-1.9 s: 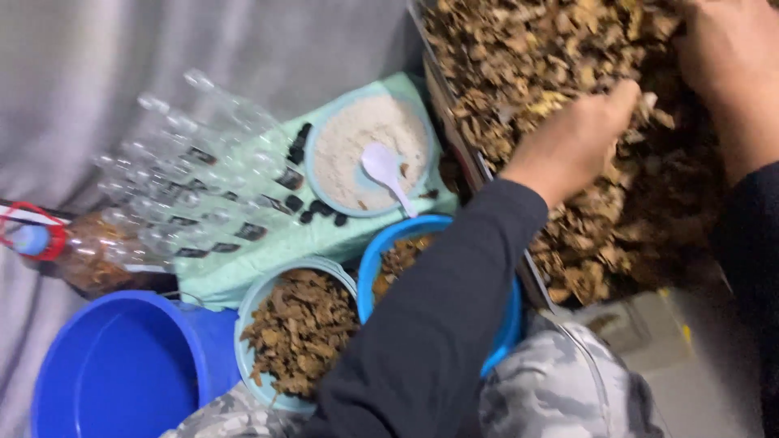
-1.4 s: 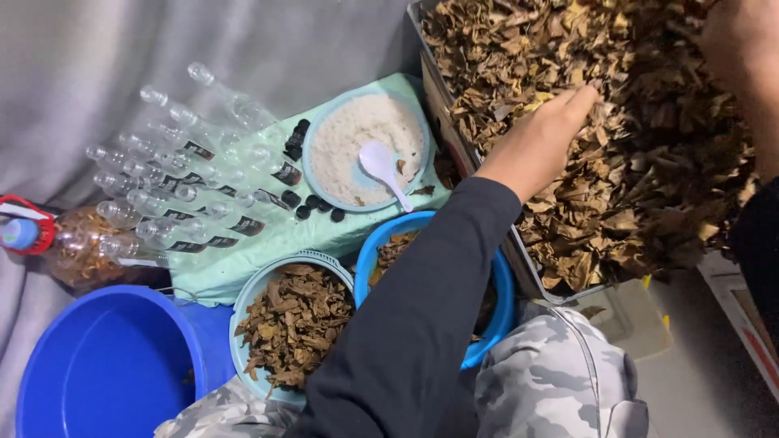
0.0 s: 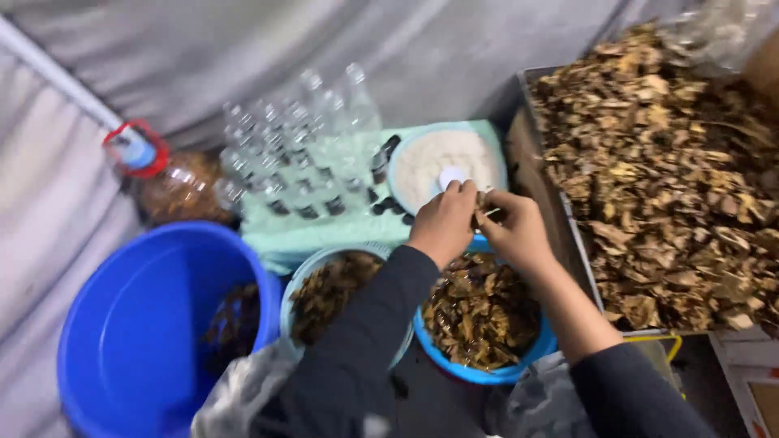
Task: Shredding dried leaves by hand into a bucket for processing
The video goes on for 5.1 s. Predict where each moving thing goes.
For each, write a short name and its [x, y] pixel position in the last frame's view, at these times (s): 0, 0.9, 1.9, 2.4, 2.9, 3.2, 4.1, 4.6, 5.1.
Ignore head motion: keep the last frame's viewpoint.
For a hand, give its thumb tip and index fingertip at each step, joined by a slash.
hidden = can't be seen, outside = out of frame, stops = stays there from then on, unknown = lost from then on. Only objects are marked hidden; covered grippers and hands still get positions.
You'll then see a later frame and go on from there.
handful of dried brown leaves: [482, 209] [373, 282] [380, 280] [379, 274] [383, 277] [378, 278] [377, 266] [388, 273] [385, 270]
left hand: [465, 214]/[466, 193] [351, 270]/[349, 260] [369, 295]/[368, 297] [365, 290]/[366, 285] [369, 283]/[367, 284] [364, 276]/[364, 290] [362, 281]/[368, 244] [373, 272]/[372, 290] [373, 278]/[373, 284]
right hand: [472, 218]/[478, 212] [369, 300]/[357, 263] [387, 290]/[393, 296] [366, 283]/[374, 290] [373, 284]/[387, 295] [373, 284]/[387, 294] [364, 284]/[372, 276] [382, 282]/[389, 292] [376, 289]/[382, 289]

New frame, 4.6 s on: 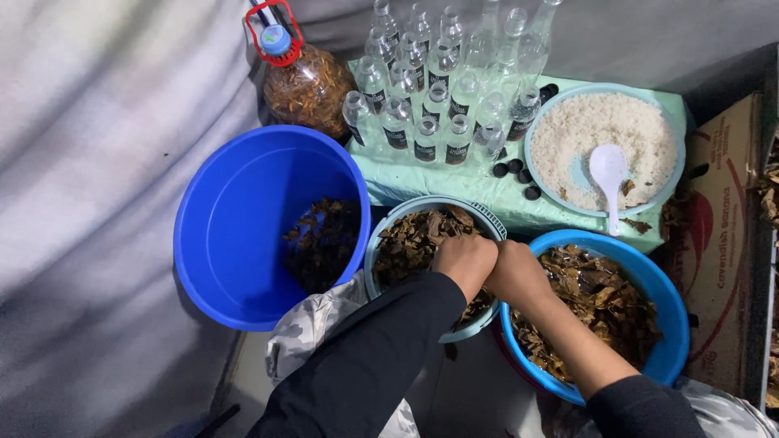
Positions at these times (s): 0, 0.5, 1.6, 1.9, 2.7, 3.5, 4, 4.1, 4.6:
left hand: [477, 246]/[473, 266] [478, 253]/[477, 260] [478, 249]/[478, 261] [478, 251]/[476, 265] [476, 245]/[472, 257] [471, 241]/[468, 250] [470, 249]/[468, 254] [471, 250]/[467, 262] [467, 259]/[469, 243]
right hand: [488, 261]/[493, 275] [478, 267]/[484, 269] [491, 268]/[494, 259] [494, 260]/[494, 268] [487, 256]/[491, 262] [484, 268]/[483, 245] [482, 267]/[492, 279] [481, 265]/[487, 270] [491, 271]/[489, 264]

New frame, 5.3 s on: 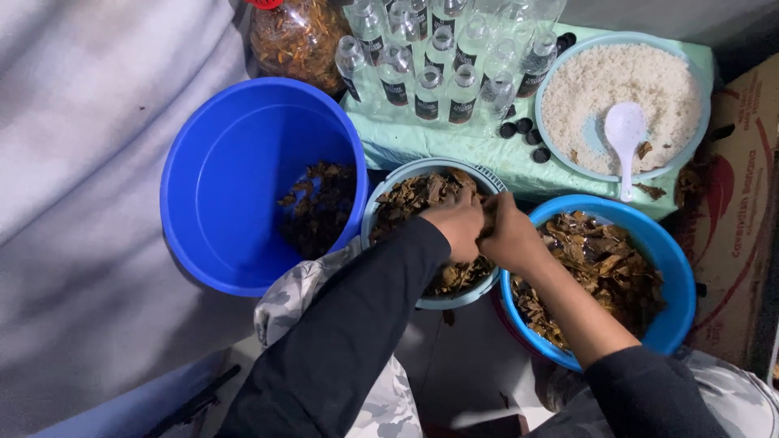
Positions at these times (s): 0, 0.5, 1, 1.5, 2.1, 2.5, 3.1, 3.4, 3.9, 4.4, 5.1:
handful of dried brown leaves: [488, 217] [475, 218] [465, 211] [452, 229] hidden hidden hidden hidden hidden hidden hidden
left hand: [469, 246]/[475, 221] [462, 213]/[470, 198] [446, 210]/[453, 199] [435, 216]/[438, 219] [421, 194]/[430, 172] [461, 212]/[473, 197] outside outside outside outside outside
right hand: [490, 234]/[490, 207] [468, 226]/[468, 225] [455, 228]/[465, 195] [444, 244]/[451, 236] [425, 251]/[433, 216] [461, 251]/[452, 223] outside outside outside outside outside

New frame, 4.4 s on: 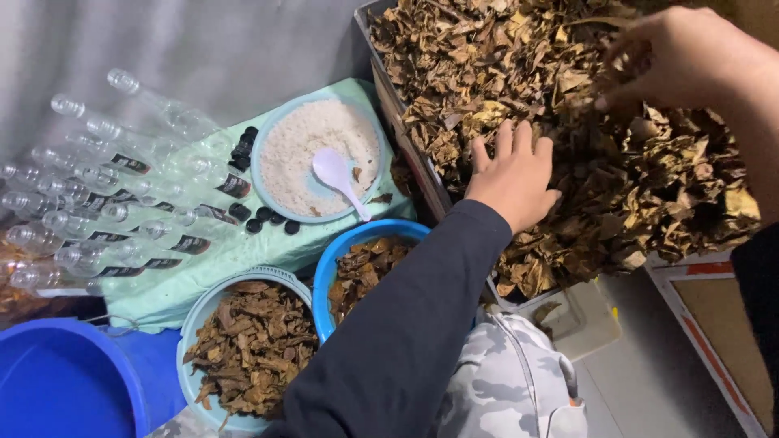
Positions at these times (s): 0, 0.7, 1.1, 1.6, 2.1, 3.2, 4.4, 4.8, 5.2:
handful of dried brown leaves: hidden [590, 69] [592, 80] [595, 94] [539, 114] [452, 151] [278, 329] [295, 327] [282, 320]
left hand: [549, 192]/[536, 144] [568, 102]/[573, 78] [562, 97]/[543, 144] [556, 107]/[561, 89] [554, 112]/[522, 147] [425, 175]/[429, 153] [270, 345]/[254, 290] [281, 325]/[280, 299] [264, 324]/[266, 325]
right hand: [614, 107]/[618, 71] [597, 79]/[602, 70] [641, 82]/[651, 49] [615, 115]/[598, 84] [637, 125]/[610, 91] [439, 180]/[435, 134] [284, 347]/[258, 316] [284, 330]/[265, 318] [282, 320]/[293, 313]

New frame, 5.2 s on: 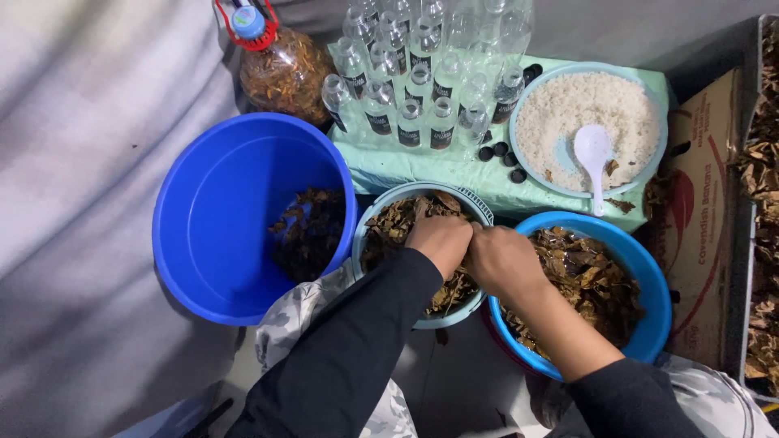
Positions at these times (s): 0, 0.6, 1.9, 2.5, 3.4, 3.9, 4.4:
left hand: [455, 235]/[451, 237] [452, 236]/[449, 248] [454, 240]/[451, 239] [456, 227]/[454, 250] [461, 234]/[456, 250] [461, 257]/[460, 240] [464, 239]/[457, 256]
right hand: [473, 243]/[480, 244] [467, 260]/[463, 247] [469, 251]/[468, 228] [471, 249]/[477, 260] [472, 256]/[477, 224] [478, 253]/[475, 232] [481, 252]/[477, 236]

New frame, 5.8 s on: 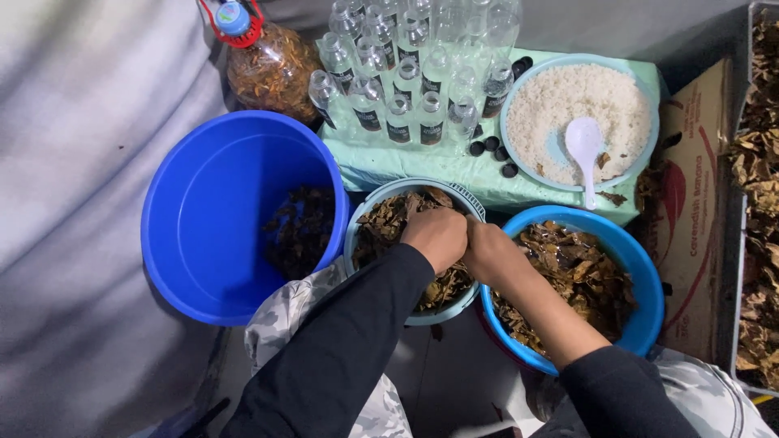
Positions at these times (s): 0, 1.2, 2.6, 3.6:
handful of dried brown leaves: [467, 231] [469, 225] [463, 224] [440, 206]
left hand: [459, 220]/[444, 246] [456, 231]/[458, 205] [459, 210]/[443, 232] [433, 201]/[435, 193]
right hand: [465, 236]/[463, 221] [464, 236]/[470, 206] [467, 232]/[462, 222] [447, 215]/[450, 203]

